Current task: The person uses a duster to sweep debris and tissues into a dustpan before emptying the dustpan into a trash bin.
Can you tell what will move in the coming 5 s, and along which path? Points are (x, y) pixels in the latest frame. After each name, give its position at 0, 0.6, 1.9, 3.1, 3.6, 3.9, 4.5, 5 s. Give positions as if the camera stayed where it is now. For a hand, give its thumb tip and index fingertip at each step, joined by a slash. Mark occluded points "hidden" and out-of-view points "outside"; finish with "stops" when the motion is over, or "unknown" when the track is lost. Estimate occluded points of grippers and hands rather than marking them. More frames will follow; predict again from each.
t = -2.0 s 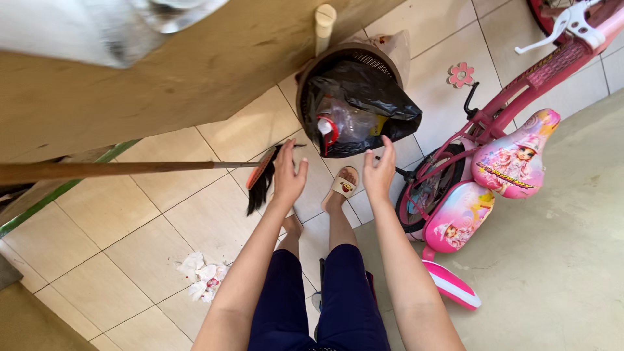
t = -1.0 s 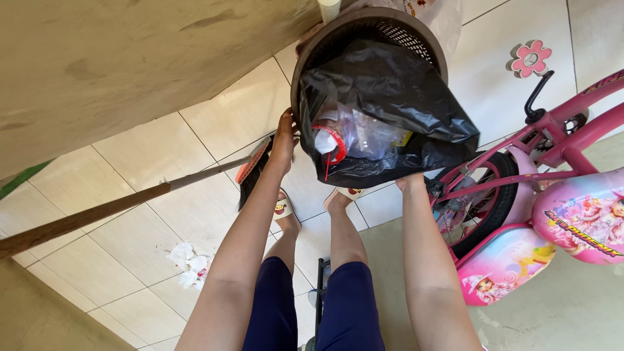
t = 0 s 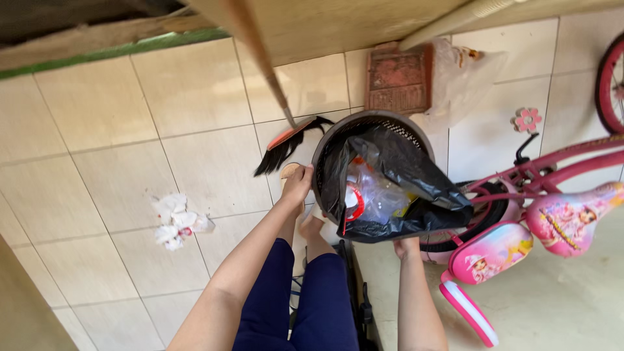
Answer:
brown mesh trash bin with black liner: (380, 177) (268, 186) (201, 72) (145, 99) stops
translucent plastic bag: (463, 78) (463, 78) (463, 78) (463, 78) (463, 78) (463, 78) (431, 114) (404, 126)
left hand: (310, 165)/(310, 175) (190, 214)/(209, 220) (136, 142)/(139, 139) (254, 166)/(252, 152) (342, 141)/(339, 128) (365, 119)/(362, 107) (368, 119)/(362, 111) (391, 130)/(386, 110)
right hand: (396, 215)/(396, 210) (306, 210)/(306, 206) (223, 105)/(226, 103) (306, 164)/(316, 152) (391, 148)/(404, 139) (409, 119)/(420, 112) (426, 93)/(430, 86) (390, 138)/(398, 129)

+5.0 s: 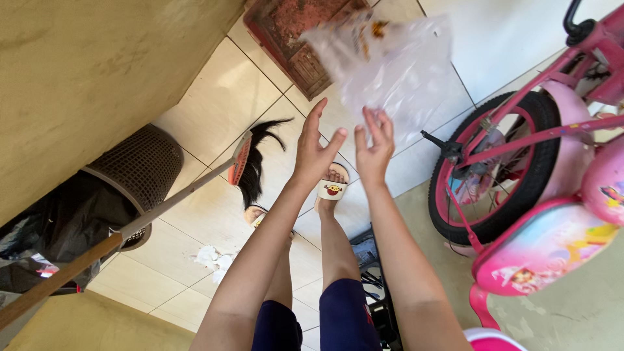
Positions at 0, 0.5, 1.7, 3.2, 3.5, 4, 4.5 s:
translucent plastic bag: (390, 68) (344, 198) (194, 330) (74, 284) (72, 246) (88, 214) (82, 232)
left hand: (346, 131)/(324, 98) (323, 206)/(324, 178) (204, 308)/(203, 298) (80, 293)/(77, 290) (80, 283)/(95, 283) (45, 317)/(63, 315) (61, 315)/(77, 310)
right hand: (359, 128)/(366, 109) (313, 237)/(311, 223) outside/(181, 302) (58, 292)/(56, 275) (47, 246)/(55, 235) (121, 238)/(105, 220) (103, 260)/(69, 251)

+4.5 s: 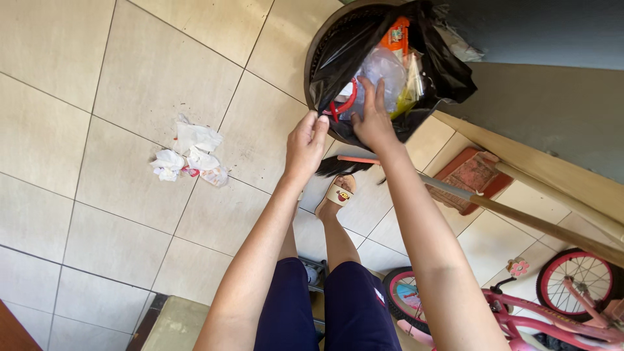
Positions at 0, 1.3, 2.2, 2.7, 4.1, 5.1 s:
wooden-handled broom with black bristles: (478, 200) (468, 204) (443, 308) (482, 328) (503, 287) (467, 277)
reddish long-handled dustpan: (470, 179) (470, 179) (470, 179) (470, 179) (462, 203) (427, 202)
left hand: (325, 116)/(322, 125) (424, 247)/(431, 210) (502, 350)/(521, 335) (540, 336)/(559, 323) (551, 287)/(573, 291) (500, 333)/(507, 328)
right hand: (353, 117)/(363, 79) (526, 238)/(528, 225) outside/(468, 346) outside (507, 307)/(503, 305) (453, 332)/(460, 316)

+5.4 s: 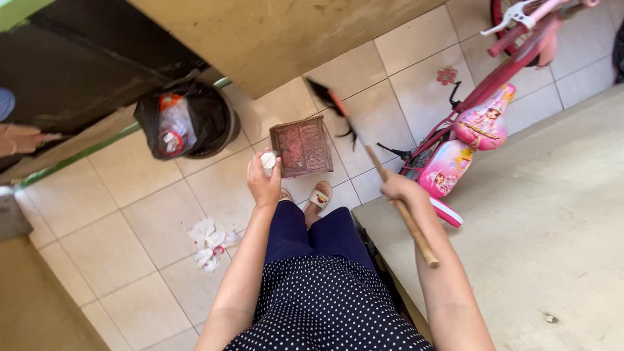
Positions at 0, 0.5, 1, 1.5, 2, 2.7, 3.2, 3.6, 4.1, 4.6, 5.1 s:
wooden-handled broom with black bristles: (368, 148) (396, 128) (334, 182) (363, 181) (338, 219) (341, 224) (343, 220) (343, 201) (335, 262) (366, 204) (323, 228)
reddish long-handled dustpan: (300, 147) (284, 167) (262, 193) (259, 206) (254, 224) (270, 240) (284, 248) (278, 249) (273, 256) (252, 256) (205, 298)
left hand: (278, 158)/(268, 152) (250, 198)/(239, 194) (231, 221)/(219, 219) (211, 256)/(198, 257) (213, 272)/(200, 272) (236, 296)/(224, 299) (254, 315)/(242, 320) (254, 320)/(242, 324) (238, 325)/(226, 331) outside outside
right hand: (387, 188)/(386, 177) (384, 172)/(389, 170) (356, 235)/(361, 220) (363, 226)/(365, 223) (372, 274)/(375, 260) (394, 273)/(389, 254) (390, 261)/(384, 242) (389, 245)/(382, 226) (389, 301)/(382, 282) (398, 249)/(400, 237) (347, 263)/(351, 260)

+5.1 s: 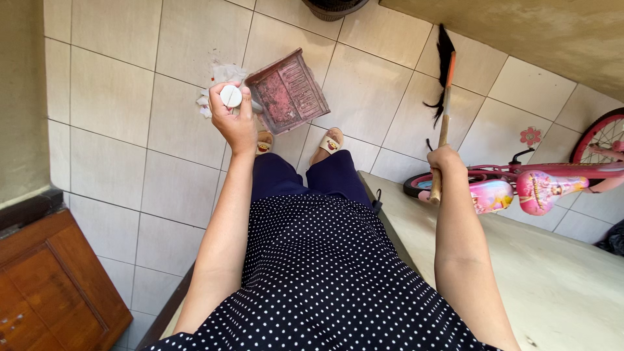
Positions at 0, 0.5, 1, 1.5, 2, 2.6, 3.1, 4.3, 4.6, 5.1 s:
wooden-handled broom with black bristles: (446, 115) (408, 97) (319, 104) (383, 108) (305, 91) (325, 80) (241, 135) (114, 109) (145, 120) (127, 140)
reddish long-handled dustpan: (288, 93) (246, 62) (230, 41) (232, 45) (213, 70) (205, 98) (132, 144) outside outside (2, 177)
left hand: (245, 87)/(234, 87) (196, 43)/(186, 42) (187, 13)/(179, 10) (188, 35)/(180, 31) (164, 38)/(157, 37) (152, 106)/(143, 103) (75, 131)/(69, 130) outside outside outside
right hand: (437, 158)/(439, 159) (391, 140)/(390, 144) (311, 162)/(325, 142) (361, 159)/(377, 150) (301, 141)/(313, 127) (316, 132)/(329, 115) (270, 182)/(274, 163) (146, 131)/(150, 131) (184, 153)/(187, 154) (164, 175)/(169, 174)

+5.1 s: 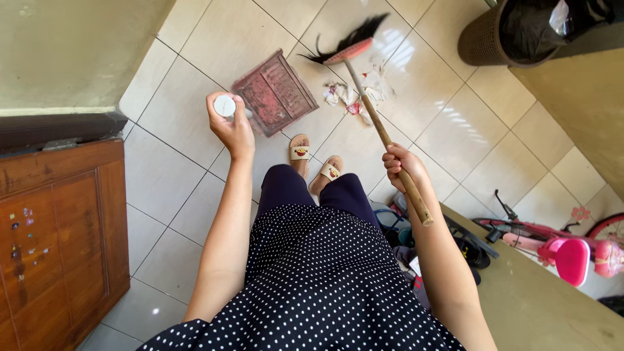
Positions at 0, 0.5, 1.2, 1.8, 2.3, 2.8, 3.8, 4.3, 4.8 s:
wooden-handled broom with black bristles: (364, 98) (293, 57) (364, 114) (352, 140) (373, 137) (442, 132) (427, 133) (413, 136) (402, 166)
reddish long-handled dustpan: (274, 94) (266, 111) (257, 103) (260, 96) (291, 99) (319, 92) (320, 81) (319, 84) (318, 86)
pile of crumpled white tissues: (357, 96) (357, 96) (357, 96) (357, 96) (357, 96) (357, 96) (357, 96) (371, 86) (359, 87)
left hand: (236, 97)/(231, 98) (226, 122)/(219, 123) (224, 96)/(218, 97) (220, 81)/(212, 76) (275, 89)/(267, 79) (298, 99)/(292, 89) (281, 109)/(271, 95) (286, 105)/(272, 86) (291, 105)/(275, 87)
right hand: (390, 145)/(391, 145) (320, 91)/(323, 90) (394, 152)/(392, 145) (375, 178)/(376, 170) (408, 210)/(411, 185) (440, 200)/(449, 197) (425, 183)/(429, 173) (420, 193)/(422, 183) (403, 194)/(402, 196)

